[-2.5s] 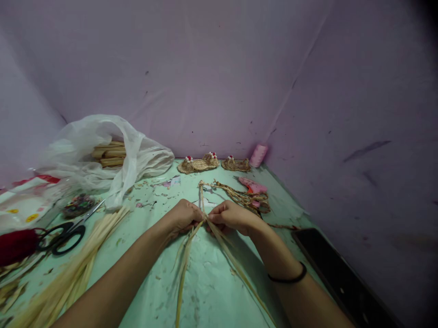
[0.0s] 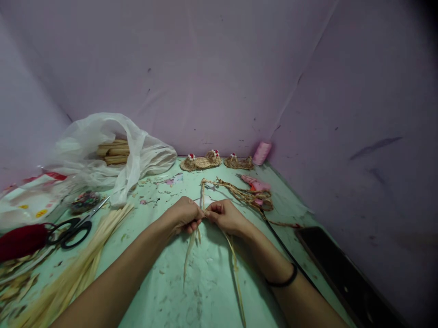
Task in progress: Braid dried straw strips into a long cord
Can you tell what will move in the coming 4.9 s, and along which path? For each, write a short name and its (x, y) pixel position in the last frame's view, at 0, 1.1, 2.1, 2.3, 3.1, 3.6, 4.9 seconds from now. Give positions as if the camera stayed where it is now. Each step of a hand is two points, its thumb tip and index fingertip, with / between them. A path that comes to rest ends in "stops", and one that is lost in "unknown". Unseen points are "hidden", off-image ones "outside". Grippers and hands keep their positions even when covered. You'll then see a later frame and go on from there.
straw braid with loose ends: (203, 213) (203, 215) (203, 212) (203, 216) (205, 218) (205, 228) (209, 218)

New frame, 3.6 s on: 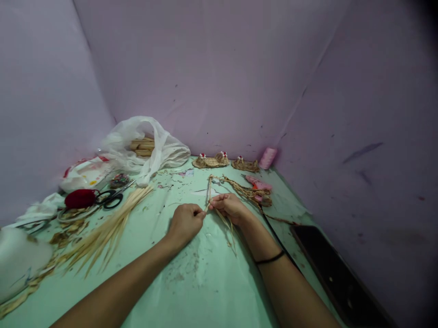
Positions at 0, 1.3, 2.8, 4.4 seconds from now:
straw braid with loose ends: (207, 209) (212, 201) (211, 197) (207, 200)
left hand: (203, 213)/(203, 219) (193, 206)/(188, 212) unknown

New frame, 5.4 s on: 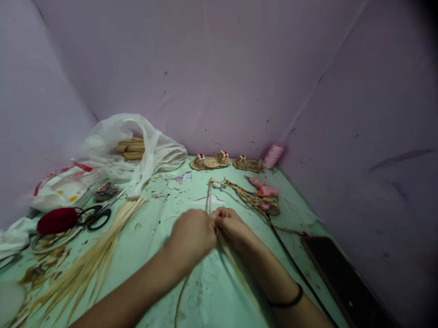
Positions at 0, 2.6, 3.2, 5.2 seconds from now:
dried straw strip: hidden (255, 212) (244, 255) (225, 260)
right hand: (211, 222)/(214, 223) (207, 160)/(214, 166) (221, 217)/(215, 218) (208, 220)/(211, 218)

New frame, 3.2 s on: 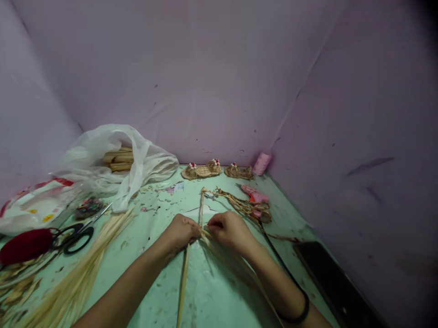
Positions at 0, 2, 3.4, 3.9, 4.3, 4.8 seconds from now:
dried straw strip: (240, 269) (220, 277) hidden hidden hidden hidden
left hand: (199, 235)/(195, 240) (199, 234)/(201, 239) (200, 233)/(194, 240) (196, 238)/(193, 245) (210, 262)/(213, 257) (206, 233)/(208, 239)
right hand: (214, 229)/(208, 230) (201, 234)/(205, 231) (203, 231)/(206, 234) (203, 235)/(208, 240) stops

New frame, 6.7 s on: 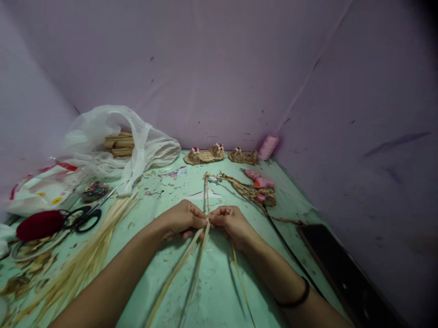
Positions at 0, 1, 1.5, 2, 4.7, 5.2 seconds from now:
left hand: (208, 225)/(208, 231) (206, 230)/(199, 237) (212, 227)/(207, 235) (209, 226)/(206, 229) (210, 225)/(210, 231) (208, 231)/(204, 230)
right hand: (210, 219)/(212, 220) (210, 220)/(211, 219) (210, 218)/(213, 220) (212, 226)/(210, 224) stops

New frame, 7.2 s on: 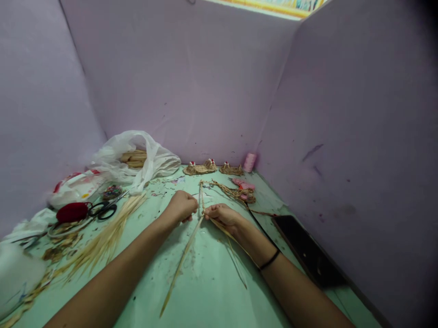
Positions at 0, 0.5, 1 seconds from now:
left hand: (200, 209)/(201, 213) (201, 222)/(199, 223) (203, 221)/(200, 221)

